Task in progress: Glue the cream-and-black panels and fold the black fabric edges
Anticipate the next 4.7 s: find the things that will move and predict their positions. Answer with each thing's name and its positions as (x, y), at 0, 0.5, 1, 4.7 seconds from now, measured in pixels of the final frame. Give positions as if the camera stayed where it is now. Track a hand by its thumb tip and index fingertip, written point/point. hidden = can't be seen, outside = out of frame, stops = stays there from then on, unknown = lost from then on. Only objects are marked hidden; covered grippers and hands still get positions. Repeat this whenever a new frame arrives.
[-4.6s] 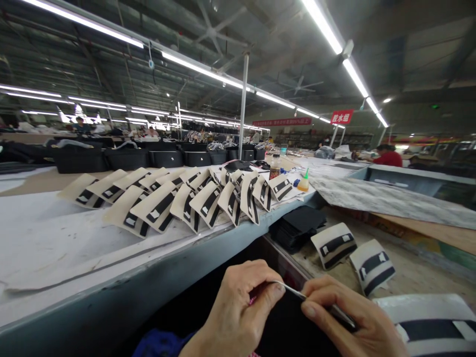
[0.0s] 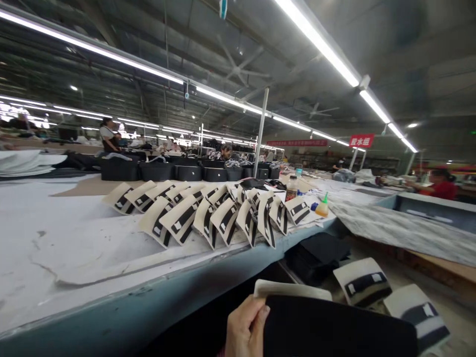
black fabric piece: (335, 330) (312, 348) (305, 355) outside
cream panel with black stripes: (290, 292) (298, 300) (297, 308) (310, 322)
left hand: (266, 304)/(275, 315) (278, 317)/(288, 330) (283, 324)/(295, 341) (298, 318)/(299, 308)

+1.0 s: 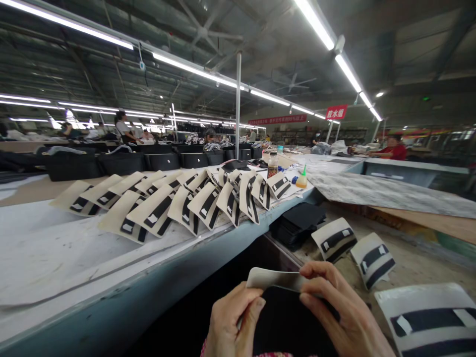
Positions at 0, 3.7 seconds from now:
black fabric piece: (283, 319) (289, 332)
cream panel with black stripes: (275, 280) (285, 292)
left hand: (261, 298)/(273, 309) (272, 292)/(274, 281)
right hand: (303, 294)/(305, 304) (307, 311)/(313, 330)

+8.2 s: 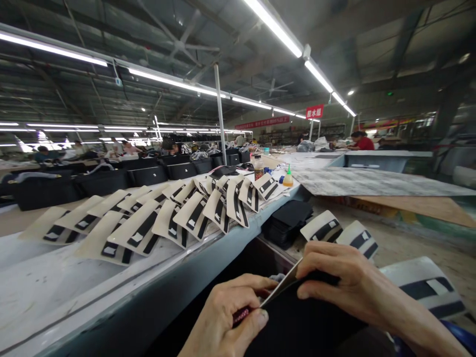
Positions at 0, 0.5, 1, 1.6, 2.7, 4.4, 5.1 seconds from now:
black fabric piece: (305, 319) (306, 323) (304, 322) (295, 318) (268, 286) (290, 297) (286, 296)
cream panel with black stripes: (283, 283) (282, 294) (277, 293) (273, 280) (249, 253) (264, 272) (259, 271)
right hand: (294, 286)/(298, 284) (292, 288)/(300, 288) (288, 280)/(293, 282) (277, 279)/(283, 283) (289, 247)/(281, 229) (274, 257)/(285, 270) (270, 253)/(281, 265)

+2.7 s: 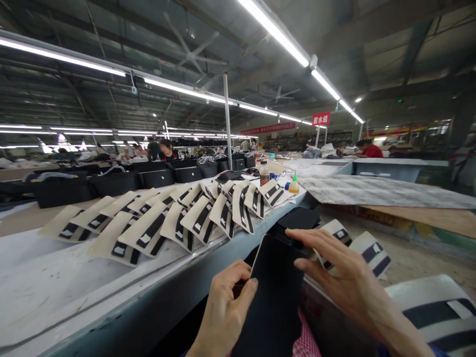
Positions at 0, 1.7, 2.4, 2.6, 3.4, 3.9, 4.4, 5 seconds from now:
black fabric piece: (277, 296) (299, 308) (296, 307) (292, 303) (282, 304) (300, 319) (296, 325) (292, 330)
cream panel with black stripes: (257, 260) (273, 281) (268, 279) (265, 270) (271, 256) (278, 284) (274, 293) (277, 305)
left hand: (258, 277)/(250, 300) (274, 329)/(274, 353) (273, 324)/(267, 349) (271, 305)/(270, 300) (265, 272)/(275, 285) (275, 310)/(291, 319) (278, 312)/(276, 320) (272, 302)/(275, 318)
right hand: (298, 256)/(289, 237) (283, 265)/(295, 279) (278, 262)/(290, 275) (272, 253)/(284, 265) (285, 270)/(280, 275) (283, 281)/(297, 301) (279, 284)/(295, 306) (273, 301)/(271, 317)

